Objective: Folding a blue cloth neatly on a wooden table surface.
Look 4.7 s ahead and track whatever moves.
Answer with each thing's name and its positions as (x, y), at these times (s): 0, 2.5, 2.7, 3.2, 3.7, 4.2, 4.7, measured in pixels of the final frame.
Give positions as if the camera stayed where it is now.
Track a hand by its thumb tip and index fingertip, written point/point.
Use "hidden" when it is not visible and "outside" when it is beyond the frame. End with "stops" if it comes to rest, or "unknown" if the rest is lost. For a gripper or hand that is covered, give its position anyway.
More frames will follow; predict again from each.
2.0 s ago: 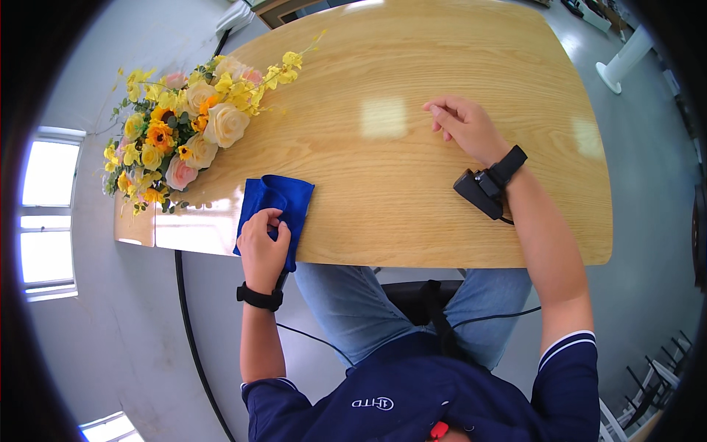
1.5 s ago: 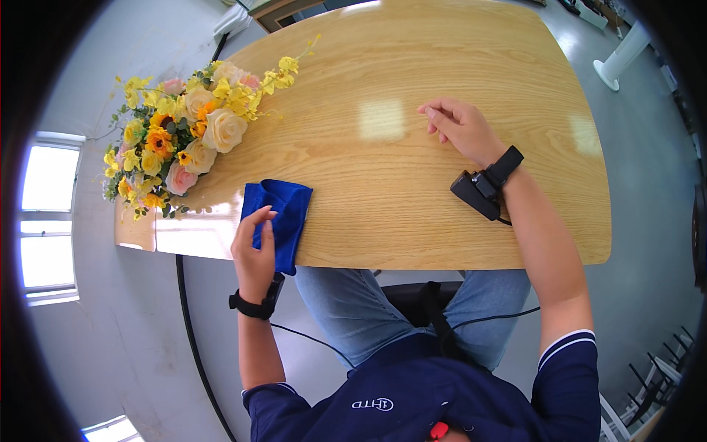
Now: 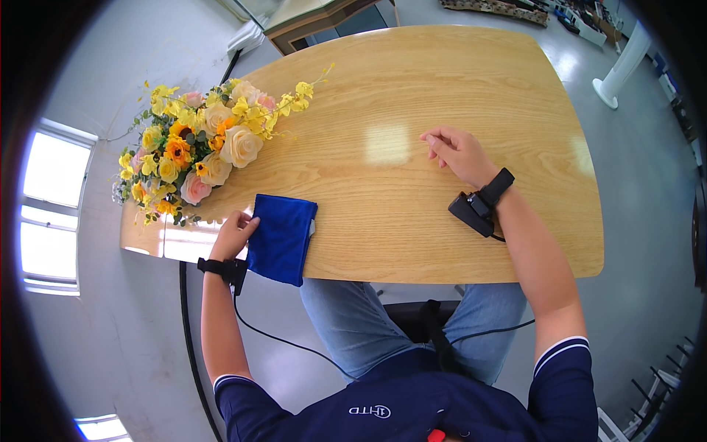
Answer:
blue cloth: (281, 238) (280, 231) (279, 231) (305, 228) (428, 242) (431, 243) (405, 236)
left hand: (256, 218)/(249, 221) (292, 255)/(292, 239) (291, 251)/(289, 238) (334, 242)/(327, 241) (465, 268)/(465, 264) (466, 271)/(467, 259) (438, 254)/(436, 244)

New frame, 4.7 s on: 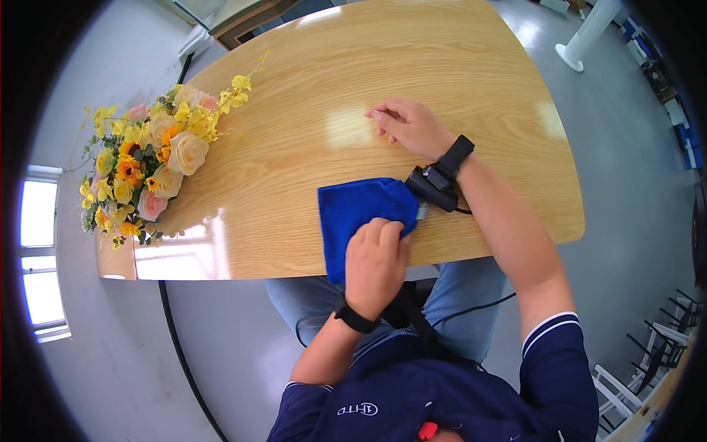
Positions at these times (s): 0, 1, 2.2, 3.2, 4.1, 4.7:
blue cloth: (363, 221) (300, 225) (363, 223) (273, 226) (380, 225) (356, 224)
left hand: (403, 236)/(399, 225) (335, 233)/(328, 228) (403, 244)/(398, 235) (305, 231)/(296, 225) (424, 249)/(423, 238) (391, 250)/(385, 238)

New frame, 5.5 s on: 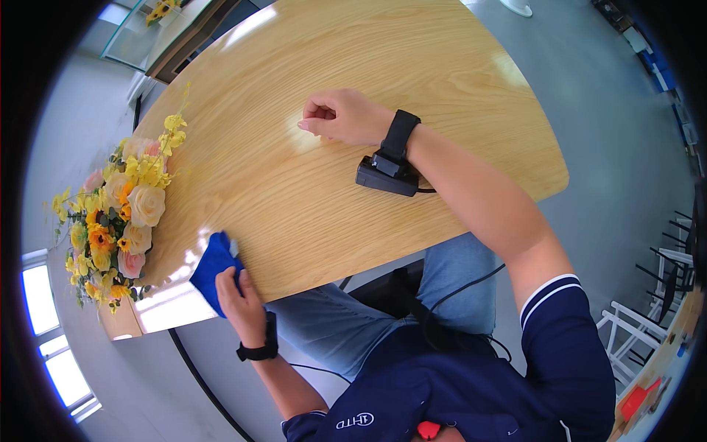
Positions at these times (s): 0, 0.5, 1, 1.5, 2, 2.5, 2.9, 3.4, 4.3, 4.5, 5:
blue cloth: (217, 271) (310, 238) (310, 238) (300, 237) (198, 286) (330, 238) (336, 237) (199, 287) (343, 234) (287, 247) (202, 289)
left hand: (244, 269)/(236, 268) (357, 254)/(349, 246) (358, 253)/(350, 245) (347, 247)/(339, 241) (210, 277)/(205, 278) (371, 254)/(366, 242) (378, 256)/(371, 245) (212, 279)/(206, 279) (388, 249)/(381, 238) (324, 256)/(315, 248) (218, 281)/(211, 281)
right hand: (302, 121)/(313, 121) (302, 120)/(330, 122) (305, 127)/(339, 114) (306, 120)/(338, 112) (304, 118)/(308, 113) (306, 114)/(309, 116) unknown

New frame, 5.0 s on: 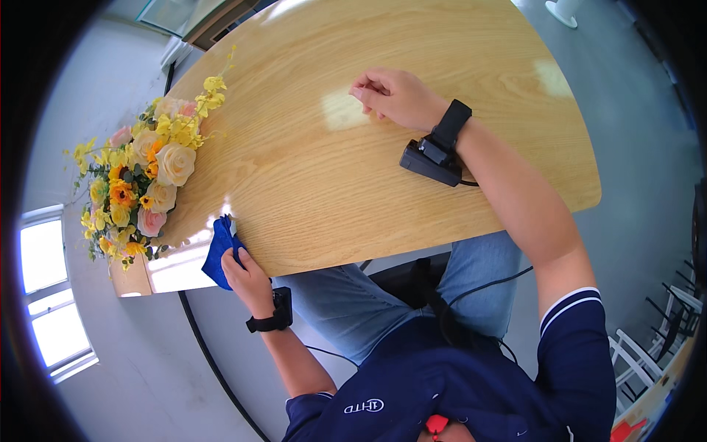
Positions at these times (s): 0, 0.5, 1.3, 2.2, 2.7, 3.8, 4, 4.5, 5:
blue cloth: (223, 253) (340, 217) (375, 215) (261, 246) (397, 226) (224, 253) (244, 247) (392, 220) (389, 224)
left hand: (241, 246)/(233, 246) (386, 236)/(379, 225) (417, 240)/(413, 227) (286, 254)/(278, 252) (442, 260)/(439, 250) (237, 252)/(233, 252) (268, 246)/(260, 243) (436, 248)/(434, 238) (429, 252)/(424, 241)

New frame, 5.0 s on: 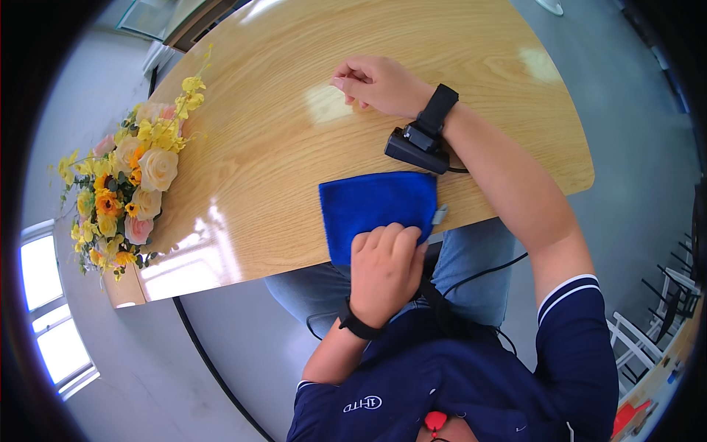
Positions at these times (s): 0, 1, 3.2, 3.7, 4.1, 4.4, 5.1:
blue cloth: (377, 217) (293, 225) (292, 231) (235, 248) (406, 216) (401, 215) (228, 255)
left hand: (420, 243)/(414, 233) (331, 232)/(322, 226) (323, 252)/(315, 242) (258, 251)/(250, 247) (443, 251)/(445, 239) (437, 253)/(438, 241) (250, 259)/(245, 258)

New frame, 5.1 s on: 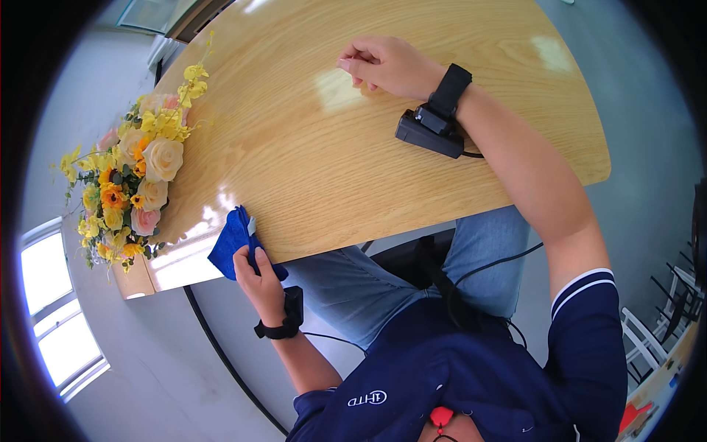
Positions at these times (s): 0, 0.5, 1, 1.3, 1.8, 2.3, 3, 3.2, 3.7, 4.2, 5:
blue cloth: (235, 243) (382, 204) (426, 203) (323, 211) (233, 240) (376, 197) (393, 202) (391, 201) (389, 200) (310, 224) (260, 239)
left hand: (257, 246)/(252, 245) (433, 237)/(427, 223) (465, 242)/(464, 230) (361, 232)/(352, 223) (257, 236)/(246, 235) (428, 225)/(426, 211) (425, 235)/(436, 222) (426, 235)/(435, 224) (431, 227)/(439, 208) (339, 249)/(330, 228) (289, 261)/(264, 233)

